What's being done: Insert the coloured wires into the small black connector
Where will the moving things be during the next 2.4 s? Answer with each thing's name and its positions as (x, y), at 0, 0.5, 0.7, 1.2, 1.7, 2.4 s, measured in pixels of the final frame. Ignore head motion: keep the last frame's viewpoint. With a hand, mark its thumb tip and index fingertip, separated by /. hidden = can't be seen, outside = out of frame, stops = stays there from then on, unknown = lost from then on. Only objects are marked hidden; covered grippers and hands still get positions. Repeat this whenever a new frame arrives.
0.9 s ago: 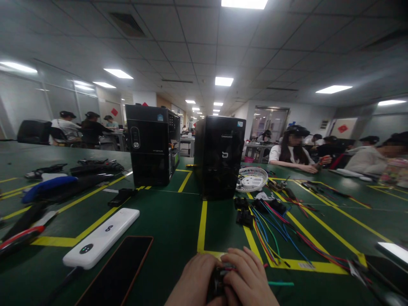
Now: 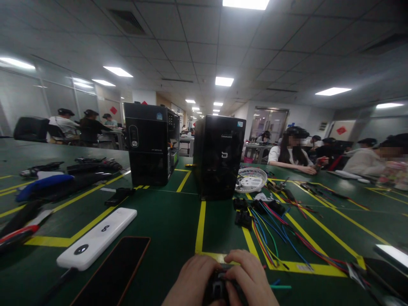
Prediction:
small black connector with coloured wires: (219, 286) (215, 278) (215, 276) (220, 279) (218, 282) (218, 283)
left hand: (216, 304)/(221, 277) (210, 295)/(218, 268) (209, 289)/(217, 263) (211, 295)/(220, 266) (216, 300)/(219, 273) (214, 300)/(217, 274)
right hand: (236, 279)/(226, 280) (233, 280)/(225, 284) (221, 293)/(217, 299) (241, 270)/(229, 267) (237, 275)/(227, 276) (237, 274)/(231, 278)

